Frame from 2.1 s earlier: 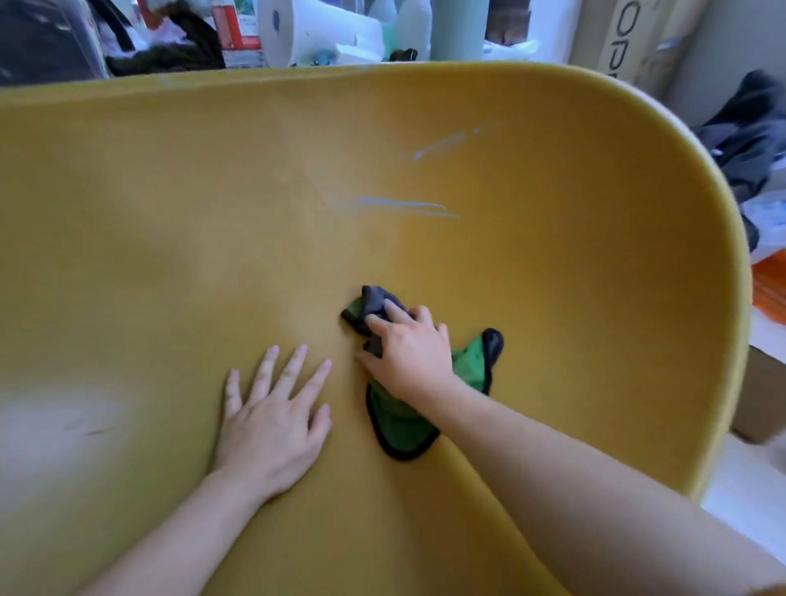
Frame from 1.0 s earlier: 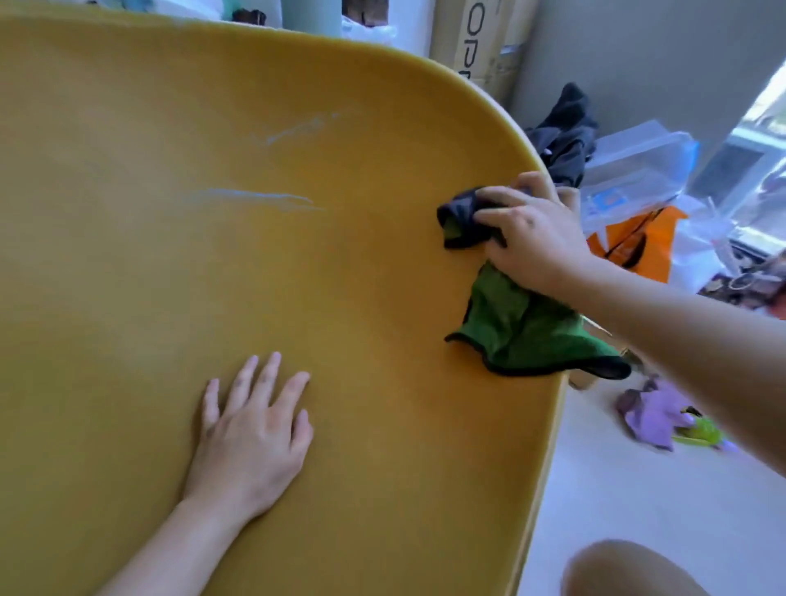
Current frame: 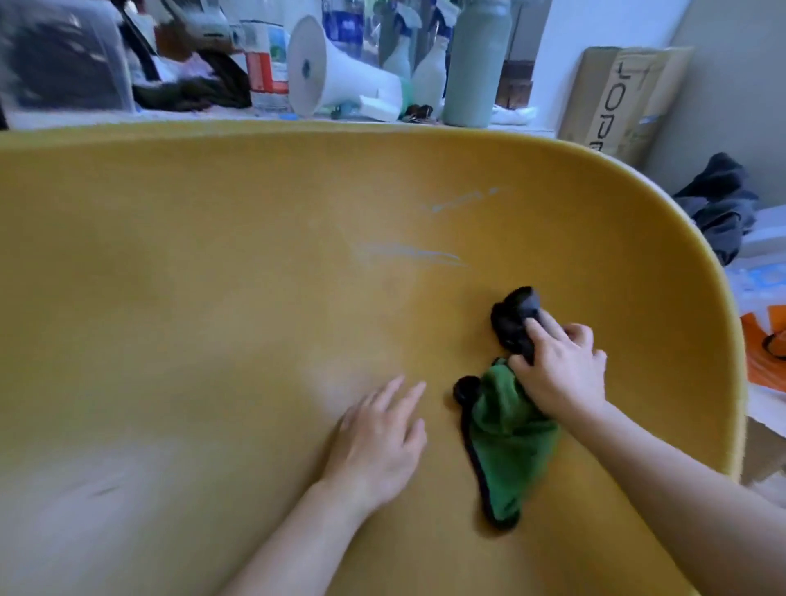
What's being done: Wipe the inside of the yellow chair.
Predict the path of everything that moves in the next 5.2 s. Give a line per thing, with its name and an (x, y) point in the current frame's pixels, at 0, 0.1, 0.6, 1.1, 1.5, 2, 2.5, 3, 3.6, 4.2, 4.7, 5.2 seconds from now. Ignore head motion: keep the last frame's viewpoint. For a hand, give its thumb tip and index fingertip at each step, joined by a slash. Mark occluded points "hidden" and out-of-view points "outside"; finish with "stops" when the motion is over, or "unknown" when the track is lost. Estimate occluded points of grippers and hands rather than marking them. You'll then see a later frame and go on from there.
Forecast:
green and dark gray cleaning cloth: (507, 406) (460, 427) (486, 424) (500, 405) (445, 399) (419, 457) (454, 368) (453, 362) (386, 317) (439, 365) (406, 364) (343, 260)
left hand: (422, 407)/(423, 367) (417, 378)/(411, 343) (477, 399)/(457, 358) (430, 367)/(441, 301) (377, 294)/(422, 262) (391, 434)/(409, 390) (352, 435)/(338, 399) (353, 434)/(339, 400) (377, 423)/(367, 390) (336, 358)/(323, 323) (294, 252)/(291, 202) (292, 180)/(293, 118)
right hand: (517, 354)/(530, 335) (431, 368)/(439, 353) (481, 363)/(464, 350) (536, 331)/(517, 322) (557, 366)/(534, 328) (393, 447)/(397, 377) (388, 351)/(420, 312) (416, 332)/(423, 298) (343, 308)/(343, 264) (384, 371)/(366, 337) (337, 365)/(332, 322) (311, 236)/(318, 191)

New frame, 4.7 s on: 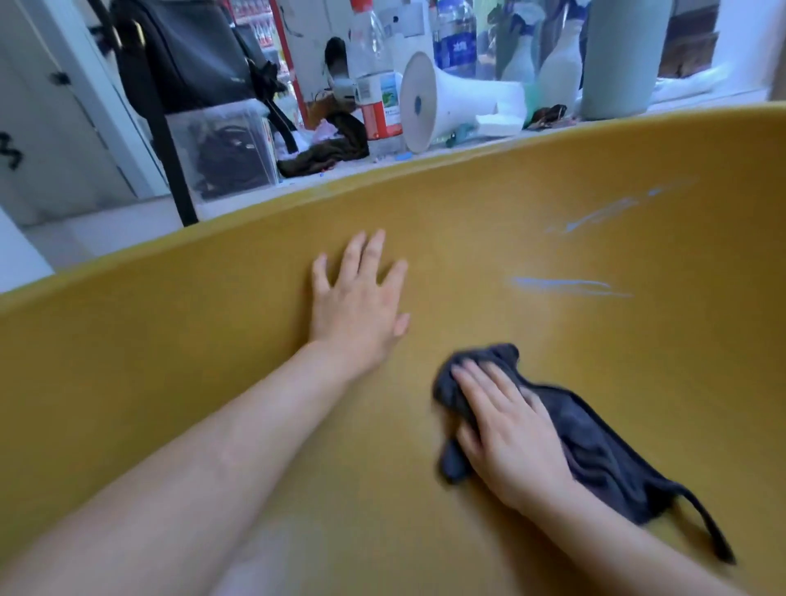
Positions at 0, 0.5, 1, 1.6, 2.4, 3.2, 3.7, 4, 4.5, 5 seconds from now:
green and dark gray cleaning cloth: (553, 436) (465, 306) (464, 295) (547, 385) (511, 280) (595, 225) (644, 209) (618, 351) (681, 227) (750, 208)
left hand: (410, 304)/(405, 250) (406, 226)/(403, 164) (405, 232)/(405, 157) (397, 241)/(406, 150) (445, 224)/(447, 144) (461, 239)/(451, 140) (452, 241)/(448, 142) (453, 240)/(448, 143) (444, 240)/(448, 149) (539, 383)/(524, 310)
right hand: (463, 430)/(456, 376) (428, 282)/(434, 233) (432, 276)/(437, 223) (481, 374)/(474, 322) (476, 259)/(490, 210) (562, 183)/(569, 137) (584, 211)/(581, 152) (576, 302)/(535, 268) (665, 189)/(620, 160) (689, 198)/(660, 158)

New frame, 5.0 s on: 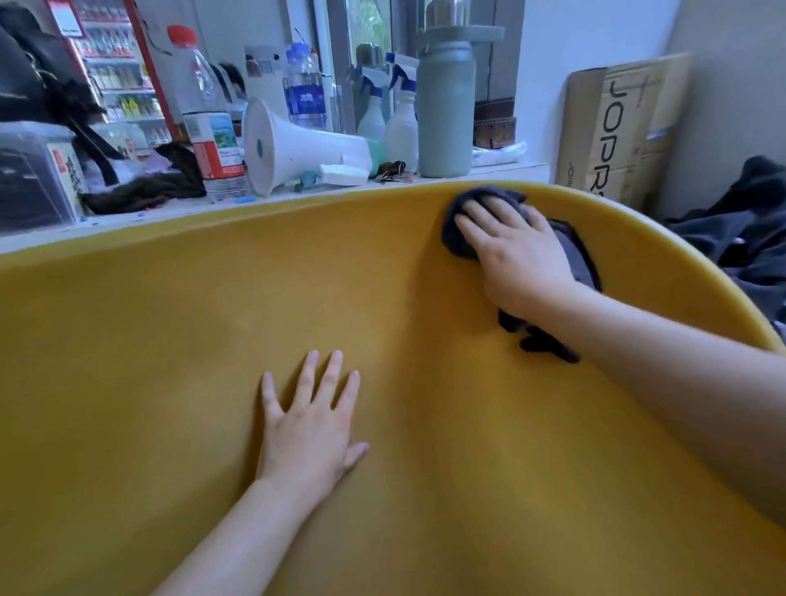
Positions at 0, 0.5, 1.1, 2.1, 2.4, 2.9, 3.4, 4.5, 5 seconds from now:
green and dark gray cleaning cloth: (526, 264) (553, 381) (616, 396) (723, 537) outside outside (783, 523) (603, 299) (503, 241)
left hand: (374, 436)/(358, 361) (371, 435)/(357, 361) (459, 452)/(453, 401) (734, 472)/(612, 401) outside outside outside (699, 247)/(652, 251) (523, 158)/(496, 189)
right hand: (484, 254)/(462, 218) (489, 365)/(470, 352) (551, 353)/(525, 349) (742, 389)/(679, 345) outside/(772, 346) outside/(774, 374) outside (700, 343)/(700, 320) (660, 309)/(657, 288)

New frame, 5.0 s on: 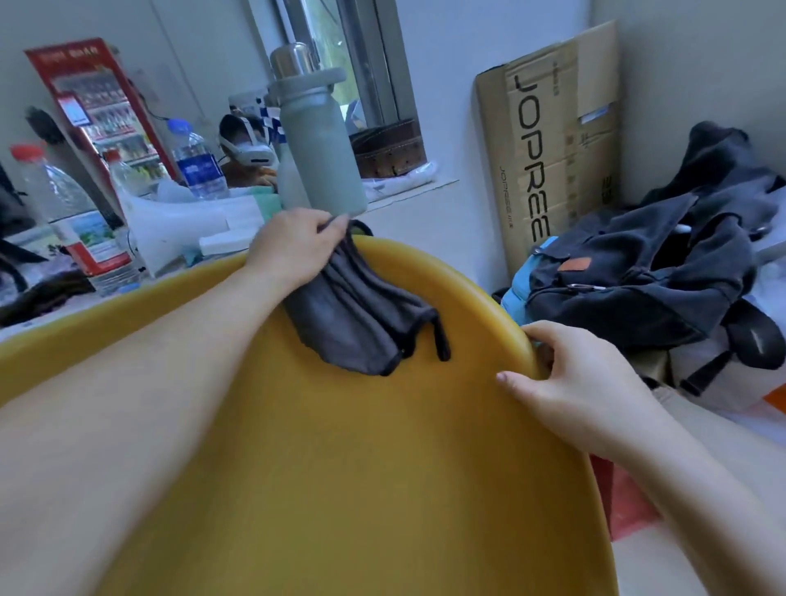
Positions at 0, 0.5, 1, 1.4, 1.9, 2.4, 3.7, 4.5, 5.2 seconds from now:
green and dark gray cleaning cloth: (350, 301) (319, 313) (321, 318) (295, 293) (246, 348) (210, 343) (5, 446) outside outside
left hand: (349, 210)/(330, 247) (307, 219)/(306, 239) (292, 230)/(296, 238) (350, 224)/(355, 236) (274, 268)/(275, 245) (253, 267)/(248, 267) (9, 358)/(6, 343) outside outside
right hand: (493, 371)/(502, 340) (400, 262)/(414, 261) (386, 252)/(384, 230) (376, 256)/(381, 247) (278, 276)/(277, 231) (281, 267)/(285, 251) (66, 358)/(25, 294) outside outside

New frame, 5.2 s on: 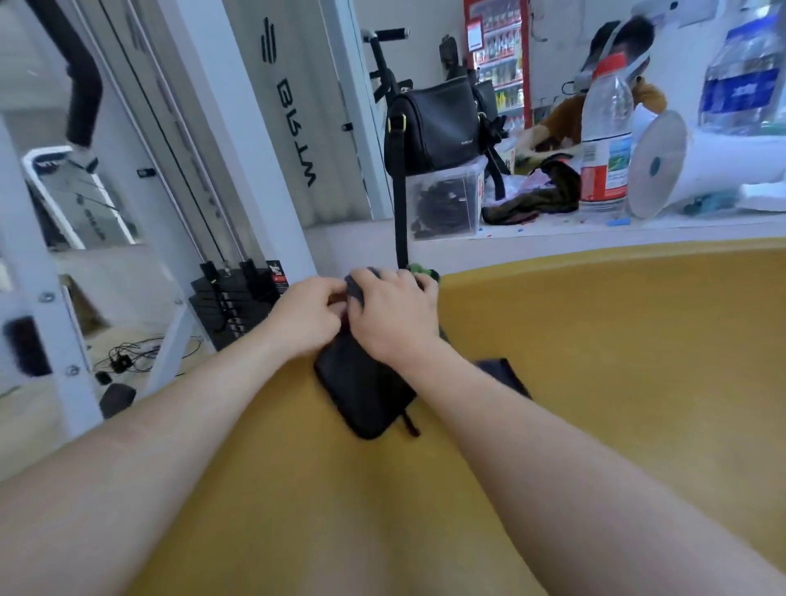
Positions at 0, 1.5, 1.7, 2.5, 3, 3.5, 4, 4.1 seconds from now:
green and dark gray cleaning cloth: (381, 362) (203, 463) (248, 453) outside outside outside outside outside
left hand: (346, 305)/(361, 305) (101, 412)/(100, 416) outside/(20, 497) (57, 505)/(73, 482) outside outside outside outside
right hand: (352, 296)/(352, 283) (172, 376)/(162, 352) (192, 351)/(191, 325) outside outside outside outside outside

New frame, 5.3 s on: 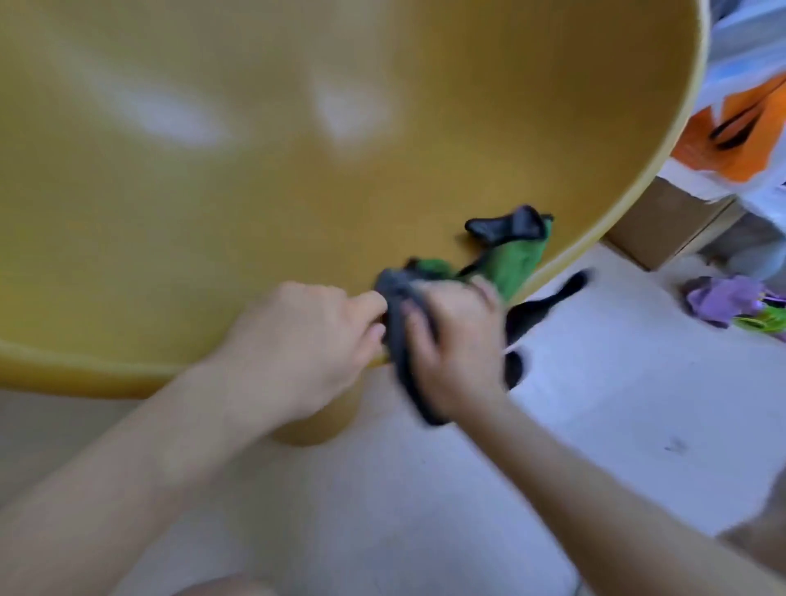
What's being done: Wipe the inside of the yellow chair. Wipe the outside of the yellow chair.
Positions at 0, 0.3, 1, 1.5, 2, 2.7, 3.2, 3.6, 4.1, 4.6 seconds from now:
green and dark gray cleaning cloth: (467, 307) (507, 283) (626, 188) (569, 271) (630, 129) (606, 197) (583, 262) (599, 260) outside outside
yellow plastic chair: (319, 172) (319, 172) (319, 172) (319, 172) (319, 172) (319, 172) (319, 172) (450, 146) (522, 150) (340, 196)
left hand: (382, 331)/(351, 329) (426, 357)/(394, 331) (434, 347)/(410, 316) (586, 255)/(587, 220) (584, 264)/(612, 201) (598, 241)/(596, 198) (561, 341)/(543, 292) (642, 275)/(634, 264) unknown
right hand: (409, 299)/(405, 296) (509, 279)/(503, 259) (610, 195)/(599, 180) (615, 200)/(620, 171) (654, 79)/(681, 29) (625, 159)/(628, 149) (588, 225)/(592, 225) (608, 190)/(603, 188) outside (717, 474)/(693, 316)

